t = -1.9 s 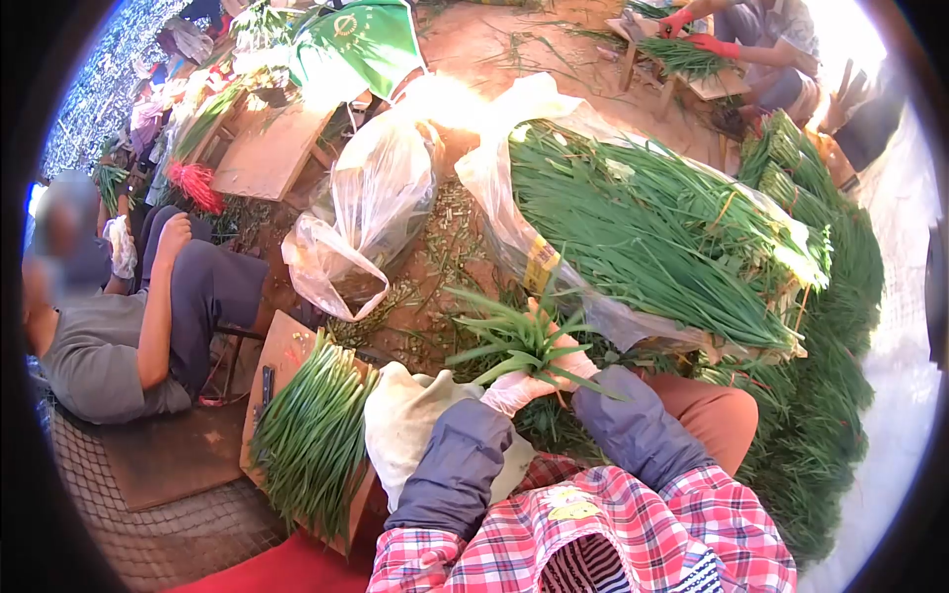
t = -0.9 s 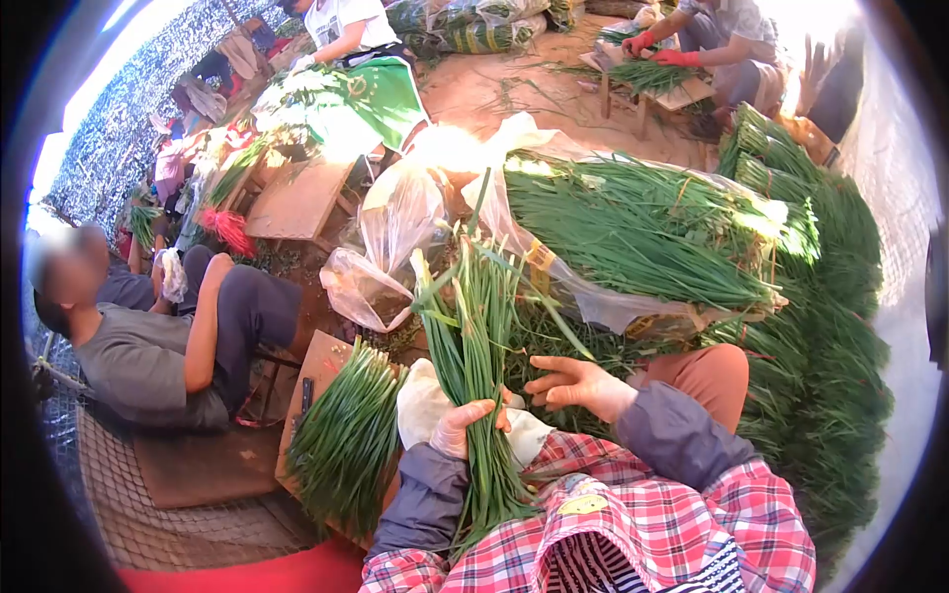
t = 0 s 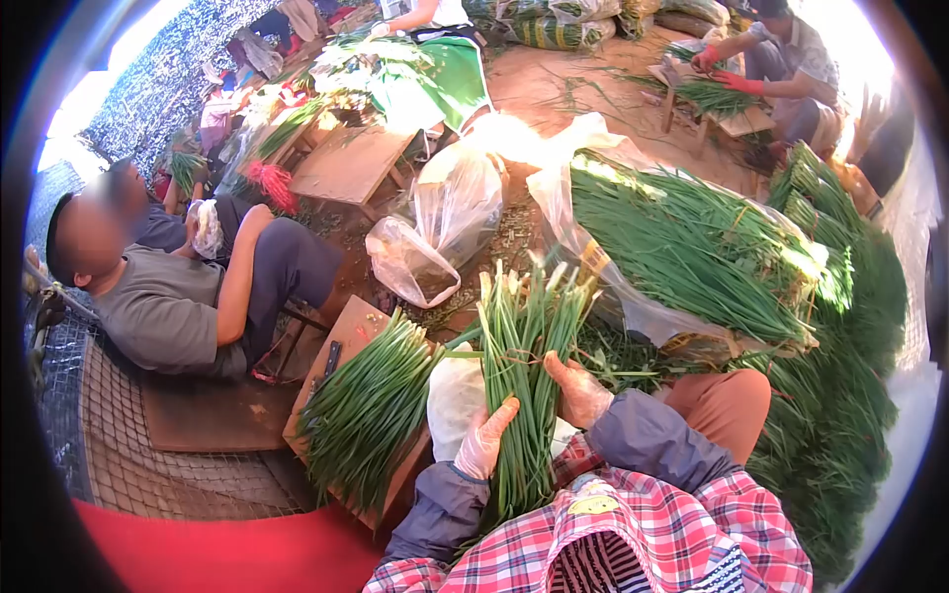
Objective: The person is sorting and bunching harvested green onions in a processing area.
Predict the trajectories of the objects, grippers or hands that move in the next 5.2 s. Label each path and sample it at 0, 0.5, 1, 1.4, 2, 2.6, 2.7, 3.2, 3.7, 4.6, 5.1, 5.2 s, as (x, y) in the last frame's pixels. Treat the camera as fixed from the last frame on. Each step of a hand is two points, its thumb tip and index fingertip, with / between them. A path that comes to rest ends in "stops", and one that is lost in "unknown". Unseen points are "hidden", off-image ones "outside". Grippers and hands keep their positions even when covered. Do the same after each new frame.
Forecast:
bunch of green onions: (523, 382) (516, 367) (486, 384) (486, 409) (439, 400) (509, 377) (507, 373) (476, 359) (455, 327) (485, 315) (493, 303) (494, 303)
broad-leaved weed sprig: hidden hidden hidden hidden hidden hidden hidden hidden (612, 355) (627, 347) (598, 370) (602, 362)
left hand: (515, 404)/(520, 388) (526, 453)/(527, 427) (479, 459)/(480, 442) (478, 470)/(480, 456) (437, 469)/(438, 465) (522, 462)/(518, 438) (528, 447)/(523, 426) (503, 426)/(499, 390) (468, 351)/(470, 322) (496, 336)/(495, 306) (511, 327)/(508, 307) (511, 327)/(508, 307)
right hand: (541, 355)/(525, 351) (567, 343)/(552, 330) (542, 379)/(546, 348) (557, 360)/(551, 345) (608, 349)/(611, 331) (518, 372)/(497, 367) (514, 371)/(498, 367) (647, 391)/(645, 397) (627, 373)/(632, 376) (662, 372)/(663, 373) (625, 375)/(623, 376) (625, 377)/(622, 378)

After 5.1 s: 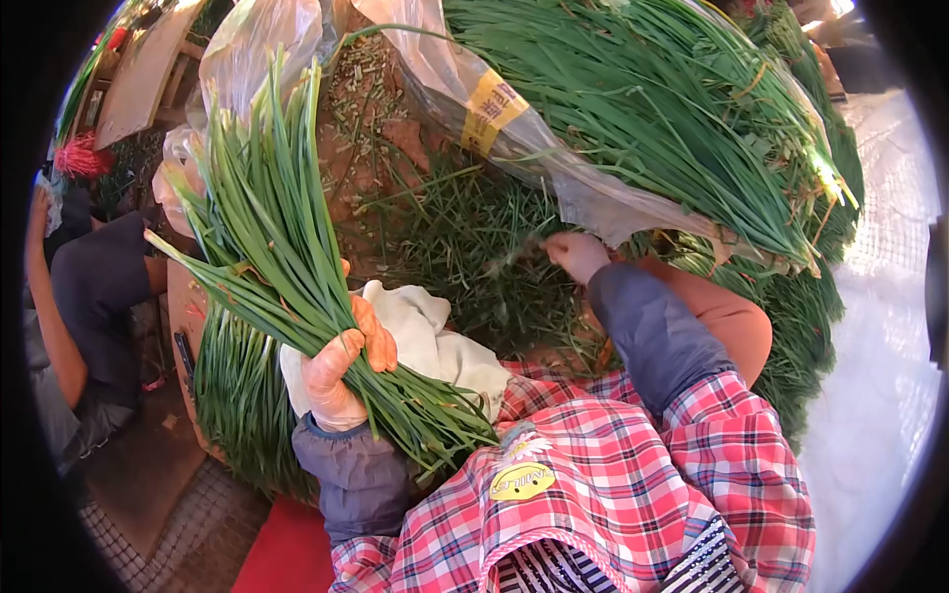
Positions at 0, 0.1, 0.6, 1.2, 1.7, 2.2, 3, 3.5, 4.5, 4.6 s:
bunch of green onions: (307, 282) (307, 280) (303, 278) (299, 331) (301, 336) (309, 283) (325, 456) (387, 479) (394, 503) (402, 503)
broad-leaved weed sprig: (515, 255) (518, 242) (503, 236) (547, 195) (499, 264) hidden hidden hidden hidden hidden
left hand: (353, 338)/(341, 261) (354, 340)/(342, 260) (349, 341)/(339, 264) (335, 368)/(342, 324) (337, 369)/(350, 331) (356, 325)/(366, 296) (390, 560)/(383, 495) (435, 526)/(419, 485) (419, 571)/(417, 526) (424, 571)/(421, 527)
right hand: (554, 259)/(550, 258) (554, 262)/(548, 260) (547, 262)/(551, 260) (610, 290)/(596, 249) (628, 306)/(593, 268) unknown

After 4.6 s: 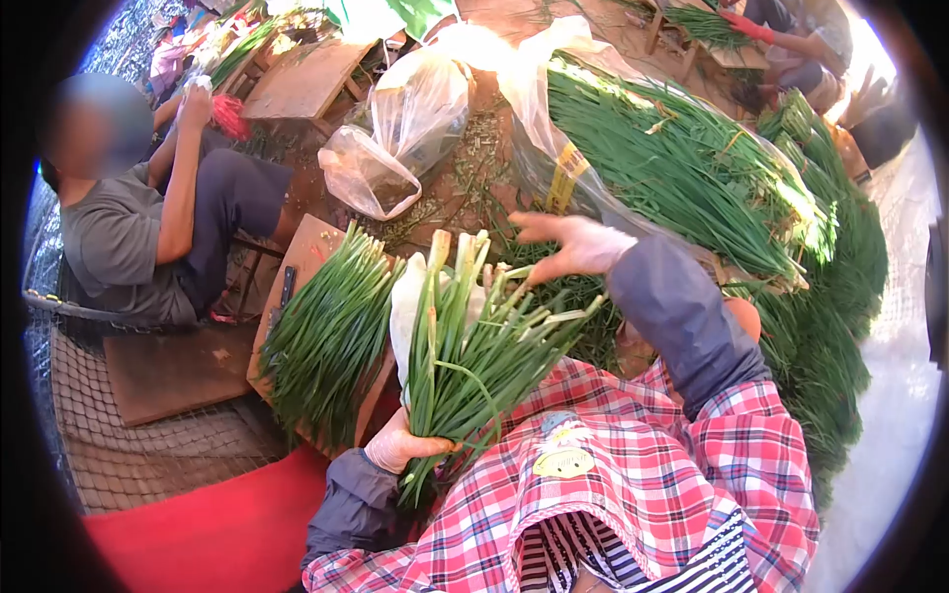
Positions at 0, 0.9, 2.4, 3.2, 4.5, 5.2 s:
bunch of green onions: (460, 371) (467, 361) (455, 366) (445, 366) (368, 351) (389, 332)
left hand: (448, 450)/(462, 412) (455, 436)/(470, 409) (437, 444)/(451, 408) (434, 438)/(444, 411) (381, 420)/(391, 390) (405, 401)/(417, 370)
right hand: (538, 270)/(526, 226) (511, 281)/(504, 273) (553, 249)/(544, 250) (602, 233)/(598, 224) (610, 305)/(613, 300) (469, 275)/(467, 262)

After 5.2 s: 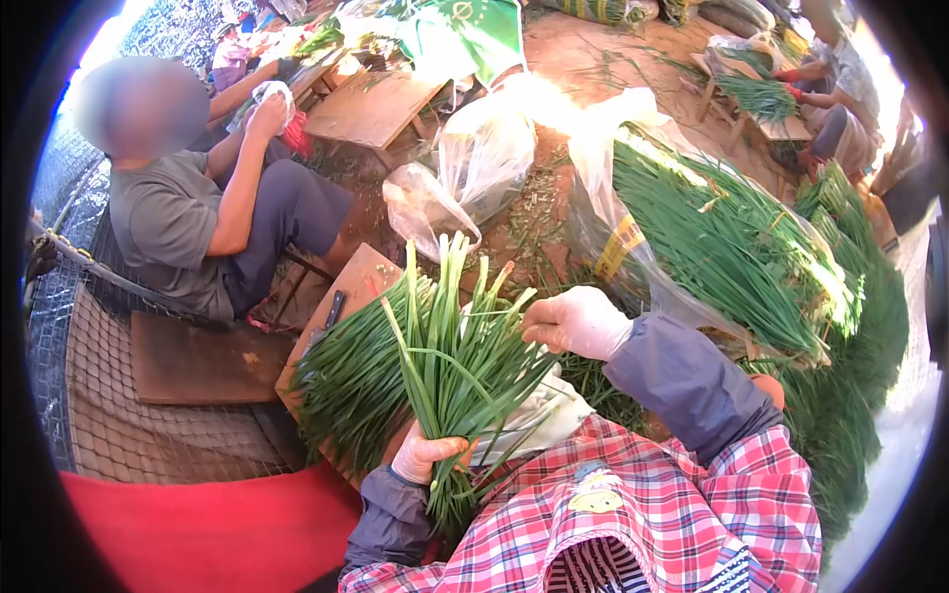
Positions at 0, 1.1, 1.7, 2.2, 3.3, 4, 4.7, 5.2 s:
bunch of green onions: (452, 378) (426, 381) (475, 350) (510, 337) (570, 385) (582, 421) (569, 421) (576, 423)
left hand: (460, 444)/(471, 416) (432, 446)/(445, 423) (478, 422)/(494, 391) (524, 381)/(522, 355) (533, 334)/(538, 316) (560, 372)/(576, 334) (554, 379)/(576, 341) (571, 386)/(590, 353)
right hand: (536, 336)/(534, 323) (656, 326)/(657, 322) (549, 279)/(532, 280) (579, 263)/(535, 265) (570, 350)/(565, 344) (602, 373)/(603, 302) (620, 284)/(620, 270) (598, 299)/(600, 290)

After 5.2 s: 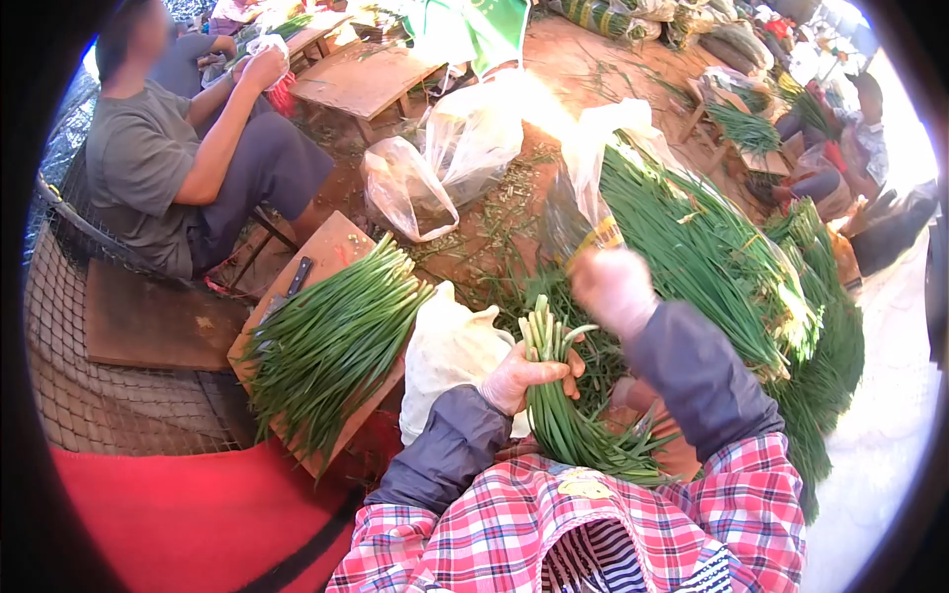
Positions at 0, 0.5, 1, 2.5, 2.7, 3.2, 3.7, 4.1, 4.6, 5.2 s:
bunch of green onions: (560, 408) (583, 413) (578, 372) (538, 266) (538, 266) (549, 282) (547, 293) (548, 292) (541, 253) (561, 279)
left hand: (560, 369)/(576, 339) (575, 362)/(585, 330) (542, 296)/(550, 268) (373, 214)/(368, 201) (392, 207)/(388, 191) (465, 214)/(459, 196) (502, 226)/(495, 206) (503, 228)/(498, 208) (465, 202)/(461, 187) (589, 412)/(612, 391)
right hand: (585, 288)/(587, 281) (561, 289)/(543, 268) (561, 381)/(544, 366) (637, 295)/(649, 279) (647, 288)/(659, 279) (630, 284)/(630, 277) (605, 293)/(609, 282) (599, 311)/(600, 290) (644, 329)/(644, 318) (572, 324)/(535, 311)

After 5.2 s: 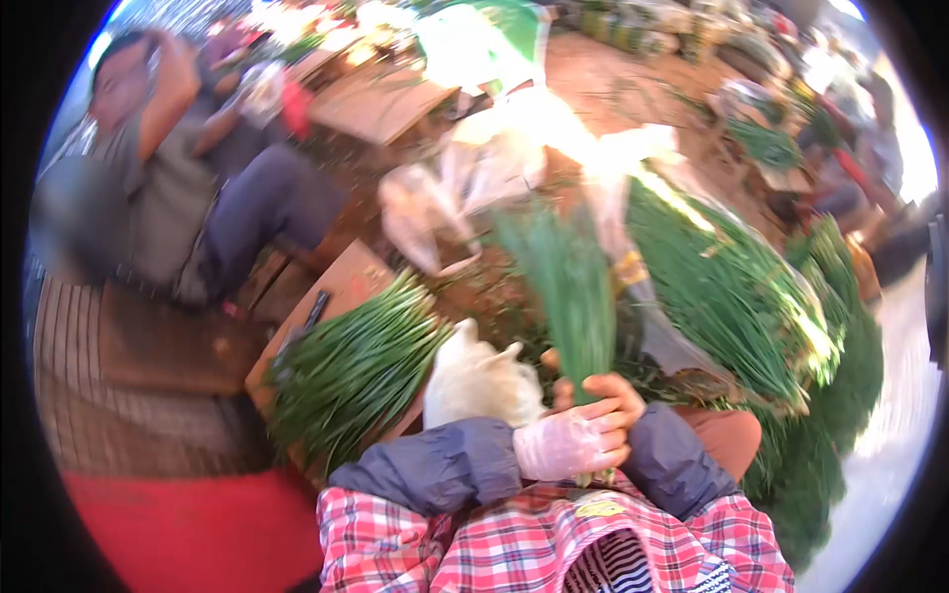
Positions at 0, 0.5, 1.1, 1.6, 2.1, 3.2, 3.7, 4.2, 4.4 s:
bunch of green onions: (581, 326) (257, 316) (323, 349) (386, 329) hidden hidden hidden hidden hidden
bunch of green onions: hidden hidden hidden (714, 310) (714, 310) (741, 304) (803, 282) (724, 298) (660, 304)
left hand: (604, 462)/(628, 443) (378, 428)/(372, 412) (385, 351)/(348, 322) (395, 359)/(357, 307) (429, 339)/(383, 292) (761, 394)/(769, 380) (742, 386)/(743, 363) (731, 363)/(741, 329) (707, 344)/(706, 323)
right hand: (591, 379)/(554, 360) (362, 325)/(333, 288) (381, 356)/(353, 308) (689, 340)/(696, 302) (768, 392)/(797, 347) (793, 372)/(790, 346) (851, 339)/(849, 291) (749, 391)/(752, 356) (682, 416)/(706, 370)

